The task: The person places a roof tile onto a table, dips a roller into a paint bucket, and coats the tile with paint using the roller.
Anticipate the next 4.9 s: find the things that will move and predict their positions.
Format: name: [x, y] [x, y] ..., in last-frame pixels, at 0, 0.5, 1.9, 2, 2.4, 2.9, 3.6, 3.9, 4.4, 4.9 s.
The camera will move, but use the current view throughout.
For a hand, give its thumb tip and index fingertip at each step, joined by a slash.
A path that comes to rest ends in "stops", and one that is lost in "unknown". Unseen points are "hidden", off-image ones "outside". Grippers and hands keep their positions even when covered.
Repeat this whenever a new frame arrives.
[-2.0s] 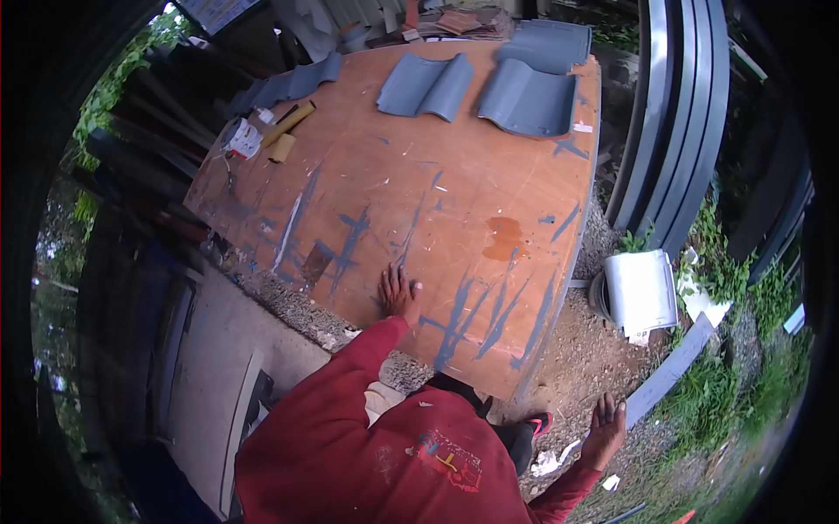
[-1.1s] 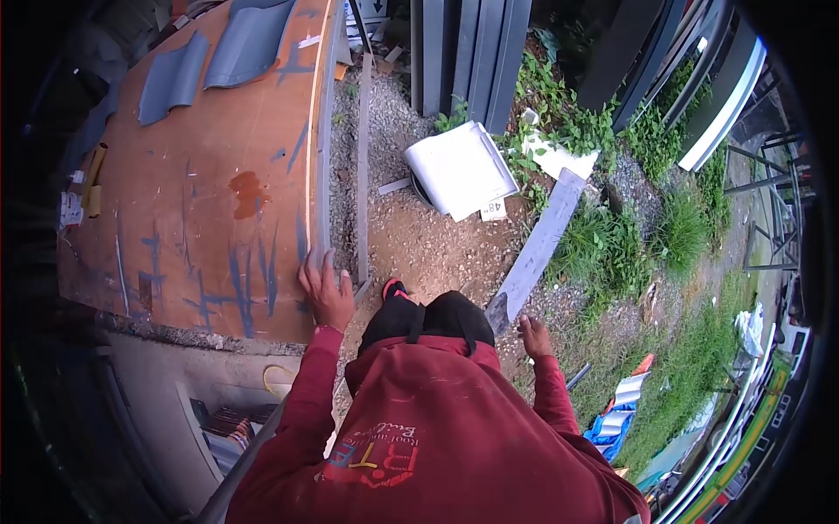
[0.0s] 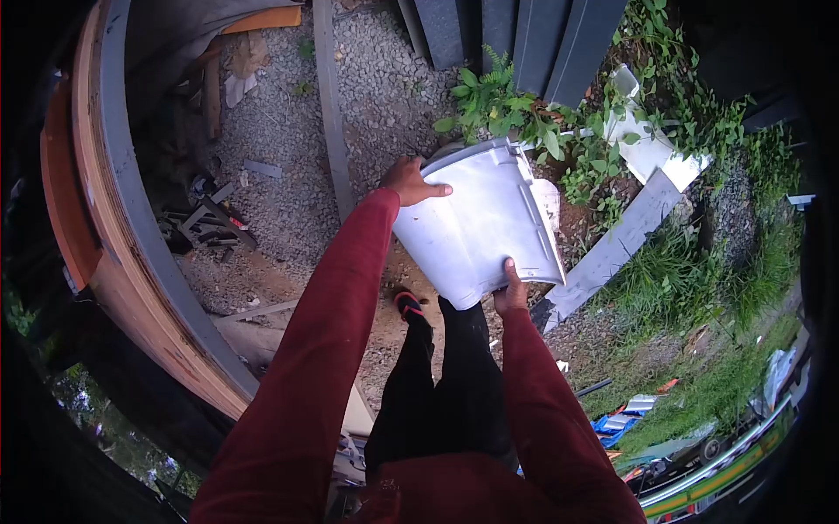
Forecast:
white curved roof tile (painted gray): [477, 223] [482, 228] [208, 485] [205, 466] [201, 456] [203, 430] [205, 426] [196, 435] [142, 448] [112, 384]
white curved roof tile: [477, 228] [481, 232] [216, 429] [212, 416] [208, 428] [197, 425] [184, 420] stops
left hand: [450, 193]/[419, 161] [443, 215]/[411, 191] [240, 453]/[243, 445] [236, 443]/[239, 434] [234, 431]/[243, 422] [252, 453]/[259, 445] [230, 425]/[238, 422] [256, 429]/[259, 426] [264, 435]/[267, 435] [230, 426]/[234, 427]
right hand: [507, 261]/[512, 252] [511, 263]/[511, 252] [182, 438]/[175, 418] [177, 420]/[175, 400] [165, 458]/[158, 431] [236, 473]/[250, 444] [228, 470]/[236, 453] [209, 483]/[211, 461] [130, 460]/[128, 448] [92, 397]/[91, 386]

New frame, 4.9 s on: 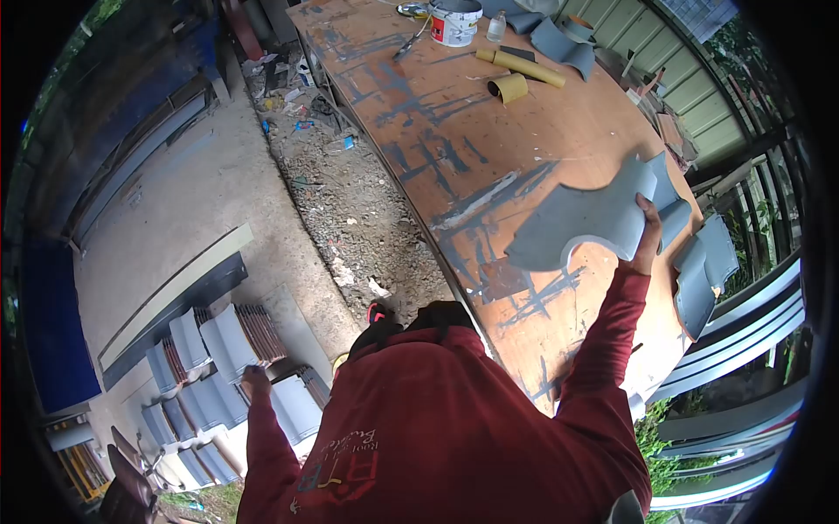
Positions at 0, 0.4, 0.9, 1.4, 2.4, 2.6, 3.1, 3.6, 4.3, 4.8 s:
white curved roof tile (painted gray): [583, 220] [521, 197] stops
small paint roller: [417, 34] [417, 34] [417, 34] [417, 34] [417, 34] [417, 34] [417, 34] [417, 34] [423, 35] [444, 12]
left hand: [261, 363]/[258, 369] [138, 237]/[145, 247] [172, 95]/[170, 103] [202, 240]/[198, 238] [217, 156]/[220, 148] [215, 154]/[217, 146] [227, 157]/[232, 149] [293, 78]/[287, 85] [367, 40]/[366, 32] [372, 30]/[370, 25]
right hand: [640, 200]/[629, 191] [571, 224]/[562, 230] [552, 63]/[557, 59] [437, 10]/[443, 8] [417, 48]/[435, 46] [434, 80]/[456, 78] [462, 47]/[498, 42] [368, 79]/[378, 80] [399, 44]/[411, 45] [425, 16]/[438, 17]

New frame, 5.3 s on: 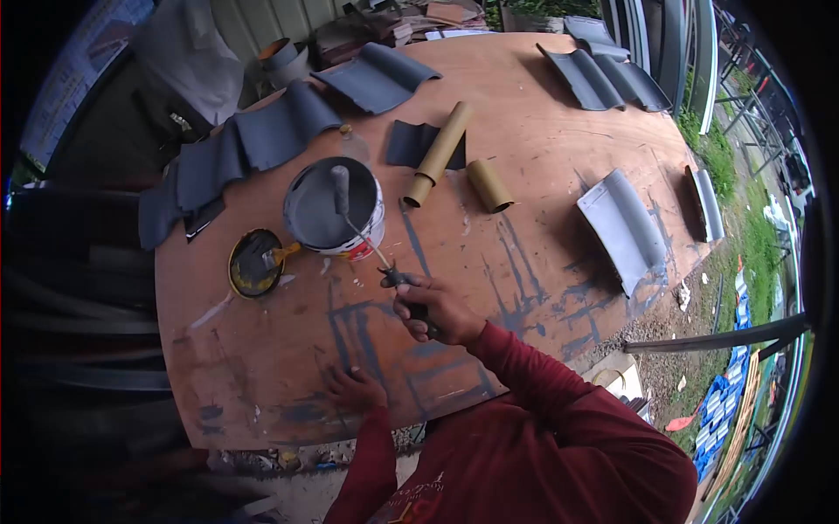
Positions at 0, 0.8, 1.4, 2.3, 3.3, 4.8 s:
white curved roof tile (painted gray): [623, 231] [623, 231] [616, 232] [583, 242] [575, 242] [575, 242]
small paint roller: [372, 248] [633, 241] [660, 257] [655, 238] [615, 263] [636, 224]
left hand: [351, 369]/[328, 366] [350, 363]/[330, 363] [621, 253]/[608, 257] [622, 298]/[619, 273] [476, 321]/[464, 314] [474, 320]/[460, 313]
right hand: [401, 285]/[385, 287] [643, 283]/[640, 268] [673, 280]/[665, 280] [680, 261]/[668, 263] [650, 269]/[643, 259] [664, 214]/[659, 214]

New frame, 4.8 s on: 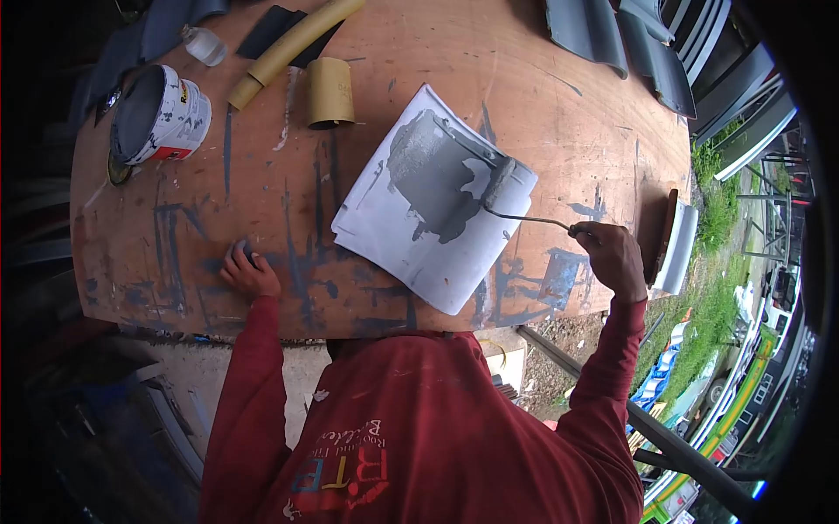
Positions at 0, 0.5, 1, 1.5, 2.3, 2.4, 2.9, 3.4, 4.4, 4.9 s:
small paint roller: [528, 219] [508, 194] [476, 170] [501, 187] [485, 187] [480, 189] [539, 226] [569, 240] [435, 210] [517, 262]
right hand: [577, 232]/[572, 227] [551, 204]/[546, 202] [527, 180]/[522, 176] [544, 196]/[541, 194] [540, 204]/[536, 201] [537, 208]/[532, 204] [584, 256]/[579, 249] [605, 271]/[601, 265] [491, 233]/[489, 225] [569, 287]/[567, 273]

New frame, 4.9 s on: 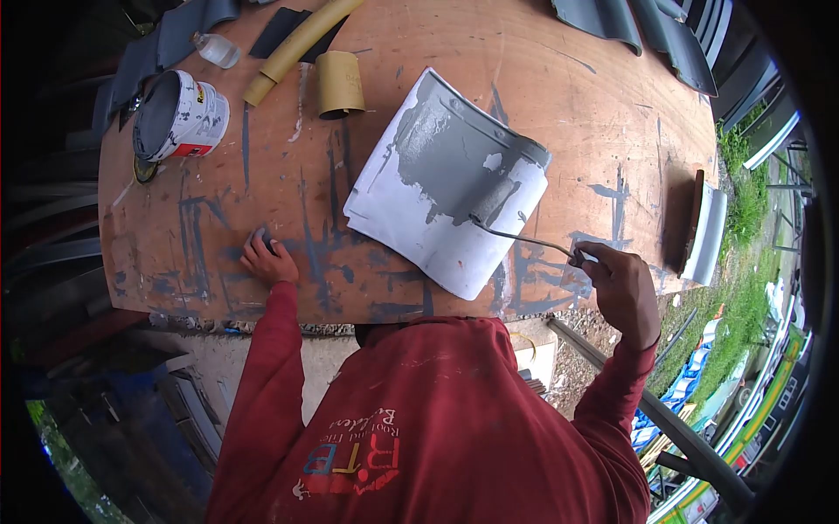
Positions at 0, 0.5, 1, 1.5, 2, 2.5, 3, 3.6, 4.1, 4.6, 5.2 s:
small paint roller: [527, 240] [555, 169] [541, 162] [525, 169] [471, 118] [480, 134] [474, 132] [465, 169] [441, 168] [457, 195] [494, 240]
right hand: [583, 266]/[581, 250] [593, 214]/[589, 210] [581, 192]/[581, 194] [573, 203]/[582, 213] [517, 152]/[515, 152] [523, 168]/[524, 167] [517, 167]/[514, 165] [509, 204]/[508, 201] [482, 210]/[482, 207] [497, 239]/[503, 245] [525, 279]/[526, 276]

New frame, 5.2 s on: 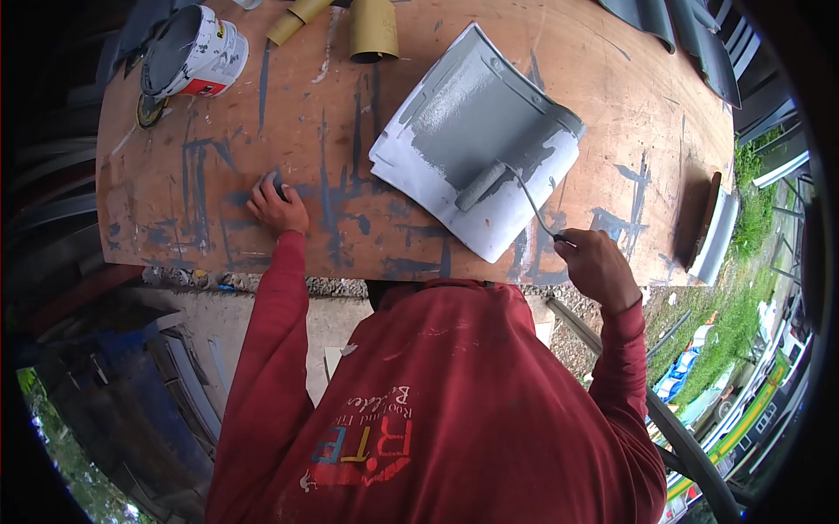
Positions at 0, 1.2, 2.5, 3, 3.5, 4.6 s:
small paint roller: [530, 199] [497, 217] [441, 179] [434, 172] [439, 181] [583, 228]
right hand: [559, 242]/[558, 240] [533, 262]/[527, 256] [470, 234]/[467, 223] [474, 229]/[472, 224] [481, 241]/[481, 238] [591, 290]/[584, 282]

